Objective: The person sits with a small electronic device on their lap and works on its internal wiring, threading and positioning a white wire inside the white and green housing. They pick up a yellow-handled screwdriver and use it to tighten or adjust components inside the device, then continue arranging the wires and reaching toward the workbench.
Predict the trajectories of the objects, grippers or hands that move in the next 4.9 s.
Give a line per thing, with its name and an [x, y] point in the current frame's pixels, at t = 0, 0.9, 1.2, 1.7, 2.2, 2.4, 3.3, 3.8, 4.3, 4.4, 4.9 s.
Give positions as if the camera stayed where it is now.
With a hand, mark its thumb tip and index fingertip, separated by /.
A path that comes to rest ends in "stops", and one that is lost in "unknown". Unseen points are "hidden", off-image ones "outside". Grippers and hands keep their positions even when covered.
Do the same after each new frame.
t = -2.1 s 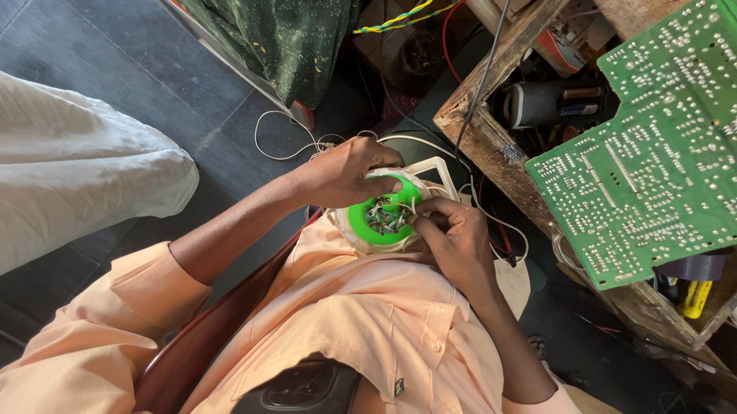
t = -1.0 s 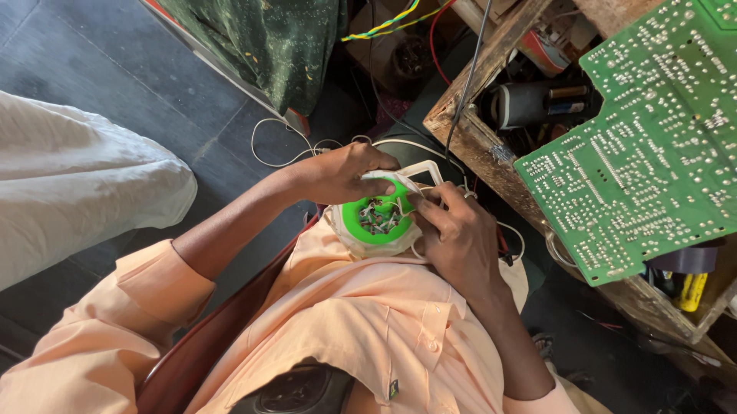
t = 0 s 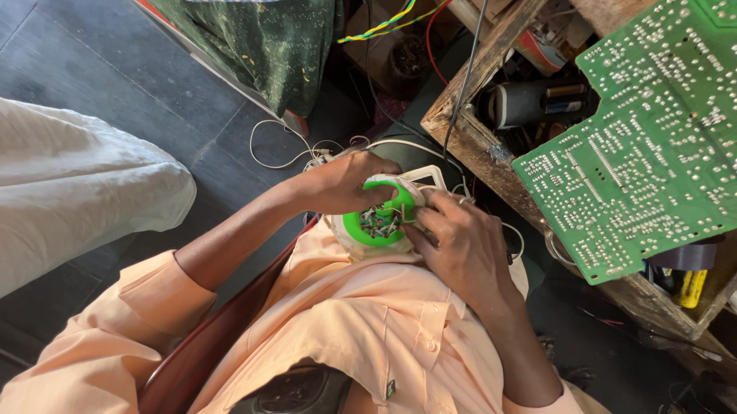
white and green round device housing: [379, 215] [402, 211] [408, 210] [414, 204] [413, 205] [412, 206] [401, 208] [395, 206] [405, 197] [403, 198] [398, 198]
white power cord with plug: [405, 143] [405, 143] [407, 143] [408, 143] [407, 142] [407, 142] [400, 139] [403, 140] [409, 139] [410, 140] [456, 237]
left hand: [390, 194]/[399, 182] [409, 226]/[413, 177] [406, 226]/[415, 181] [411, 226]/[417, 176] [411, 229]/[415, 175] [411, 226]/[414, 178] [412, 228]/[415, 155] [388, 219]/[384, 175] [402, 201]/[406, 168] [405, 187]/[402, 159] [389, 164]/[387, 152]
right hand: [408, 230]/[416, 218] [420, 222]/[425, 208] [428, 223]/[426, 213] [444, 229]/[429, 213] [428, 246]/[439, 221] [431, 232]/[436, 221] [429, 209]/[425, 199] [440, 209]/[431, 196] [443, 199]/[440, 179] [448, 203]/[438, 178] [405, 226]/[421, 194]

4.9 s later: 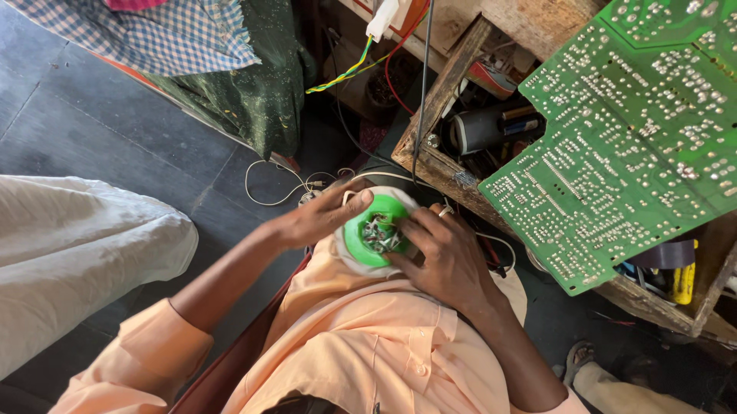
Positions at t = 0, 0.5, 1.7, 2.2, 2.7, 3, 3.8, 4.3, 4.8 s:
white and green round device housing: [378, 230] [386, 208] [418, 221] [420, 223] [413, 212] [413, 212] [413, 212] [392, 212] [397, 210]
dark purple plastic ring: [666, 254] [666, 254] [703, 270] outside [437, 303] [388, 269] [391, 216] [388, 206] [393, 205]
white power cord with plug: [382, 174] [382, 174] [382, 174] [382, 174] [382, 174] [382, 174] [415, 259] [412, 252] [416, 247]
left hand: [365, 199]/[367, 185] [391, 203]/[380, 159] [395, 240]/[407, 181] [396, 221]/[402, 179] [415, 343]/[470, 244] [387, 309]/[436, 223] [394, 246]/[412, 190] [400, 243]/[399, 171] [417, 236]/[387, 177]
right hand: [387, 256]/[399, 223] [387, 238]/[397, 219] [685, 297]/outside outside [505, 334]/[460, 238] [422, 264]/[426, 215] [433, 223]/[434, 214] [421, 240]/[433, 232] [424, 216]/[430, 217]

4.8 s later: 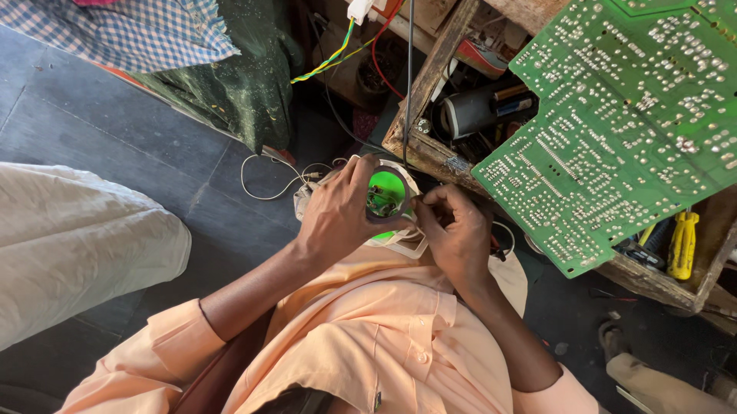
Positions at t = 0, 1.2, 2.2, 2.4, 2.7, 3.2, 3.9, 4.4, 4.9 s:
dark purple plastic ring: [386, 194] [382, 202] [387, 205] [384, 206] [385, 205] [389, 207] [397, 212] [395, 210] [394, 205]
white power cord with plug: [412, 236] [400, 251] [407, 252] [403, 256] [398, 253] [399, 255] [402, 255] [402, 252] [401, 249]
left hand: [412, 225]/[378, 167] [409, 228]/[364, 184] [389, 224]/[374, 178] [393, 227]/[371, 176] [382, 231]/[372, 172] [390, 243]/[397, 179] [386, 249]/[411, 185] [393, 248]/[411, 184] [398, 220]/[399, 184]
right hand: [418, 204]/[424, 205] [410, 221]/[413, 216] [410, 217]/[416, 205] [406, 222]/[415, 196] [408, 224]/[417, 197] [399, 222]/[415, 192] [402, 227]/[417, 194] [405, 217]/[411, 194] [406, 211]/[405, 195]

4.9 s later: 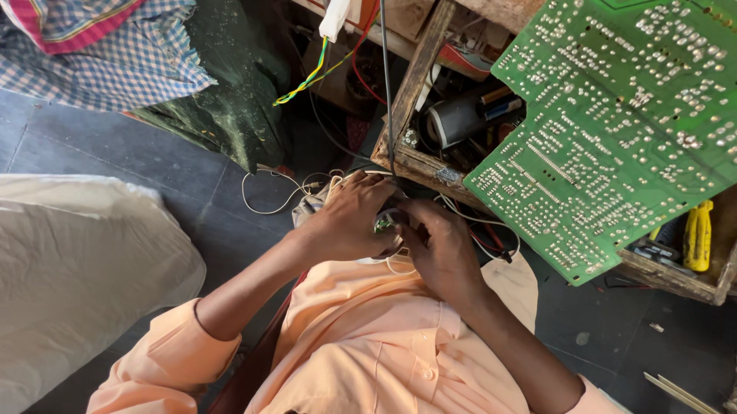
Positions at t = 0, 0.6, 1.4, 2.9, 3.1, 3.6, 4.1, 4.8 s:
white and green round device housing: [385, 222] [383, 215] [357, 220] [354, 225] [362, 226] stops
dark purple plastic ring: [388, 220] [383, 227] [369, 219] [359, 227] [364, 229] [372, 224] stops
left hand: [394, 234]/[393, 197] [386, 219]/[385, 186] [335, 223]/[342, 181] [349, 226]/[352, 202] [354, 229]/[354, 202] [363, 229]/[367, 193] [365, 234]/[368, 198] [365, 241]/[366, 197]
right hand: [401, 226]/[399, 209] [401, 221]/[404, 210] [389, 212]/[381, 189] [391, 249]/[399, 204] [407, 242]/[414, 225] [407, 228]/[405, 213] [404, 232]/[408, 222] [402, 231]/[399, 212]

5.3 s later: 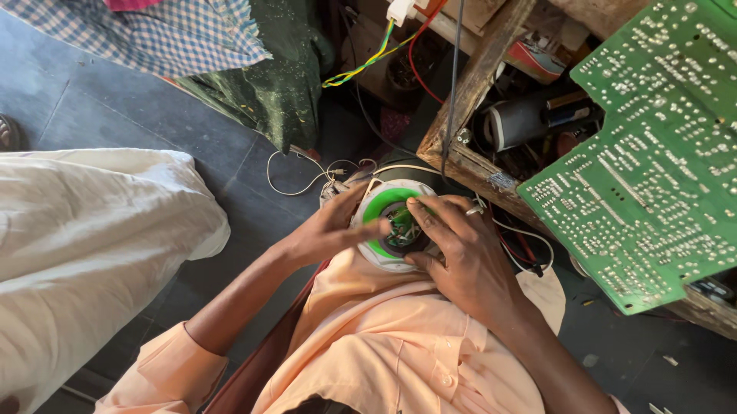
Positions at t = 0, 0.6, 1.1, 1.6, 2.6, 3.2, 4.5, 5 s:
white and green round device housing: [396, 223] [379, 205] [332, 178] [295, 172] [343, 243] [346, 246] [447, 225] [470, 231]
dark purple plastic ring: [403, 228] [374, 210] [335, 191] [290, 177] [343, 252] [347, 253] [453, 228] [478, 233]
white power cord with plug: [403, 167] [419, 227] [423, 204] [436, 250] [399, 233] [414, 222] [343, 195] [343, 195]
left hand: [391, 228]/[398, 192] [360, 214]/[370, 171] [314, 213]/[312, 147] [268, 184]/[276, 140] [330, 249]/[348, 209] [337, 252]/[345, 213] [295, 154]/[297, 151] [289, 187]/[287, 179]
right hand: [412, 263]/[411, 201] [437, 243]/[451, 199] [432, 246]/[441, 215] [476, 295]/[471, 272] [403, 239]/[405, 227] [413, 252]/[408, 234] [470, 236]/[468, 203] [488, 238]/[489, 211]

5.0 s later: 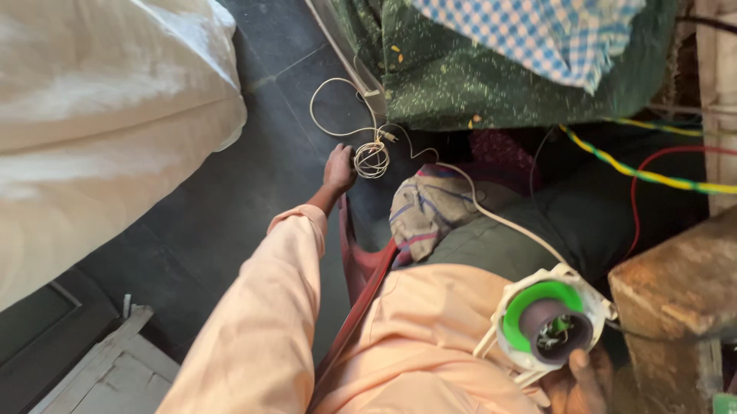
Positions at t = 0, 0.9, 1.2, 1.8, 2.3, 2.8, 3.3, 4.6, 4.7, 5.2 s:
white and green round device housing: [548, 324] [533, 325] [530, 324] [525, 321] [526, 320] [540, 317] [551, 335] [553, 329] [544, 319] [539, 314]
dark purple plastic ring: [556, 331] [535, 333] [533, 332] [530, 331] [529, 329] [540, 323] [551, 335] [557, 328] [546, 317] [540, 313]
white power cord with plug: [371, 159] [371, 159] [371, 159] [371, 159] [374, 153] [345, 151] [382, 117] [506, 42] stops
left hand: [362, 153]/[364, 143] [426, 141]/[429, 126] [433, 160]/[436, 135] [422, 155]/[423, 127] [411, 151]/[405, 142] [382, 200]/[379, 186] [617, 235]/[599, 206] outside outside outside
right hand: [577, 354]/[573, 312] [570, 356]/[562, 320] [568, 356]/[553, 327] [565, 355]/[554, 329] [563, 353]/[550, 325] [573, 351]/[562, 313] [580, 365]/[561, 330] [599, 364]/[581, 320] [592, 352]/[570, 315] [587, 351]/[566, 316]

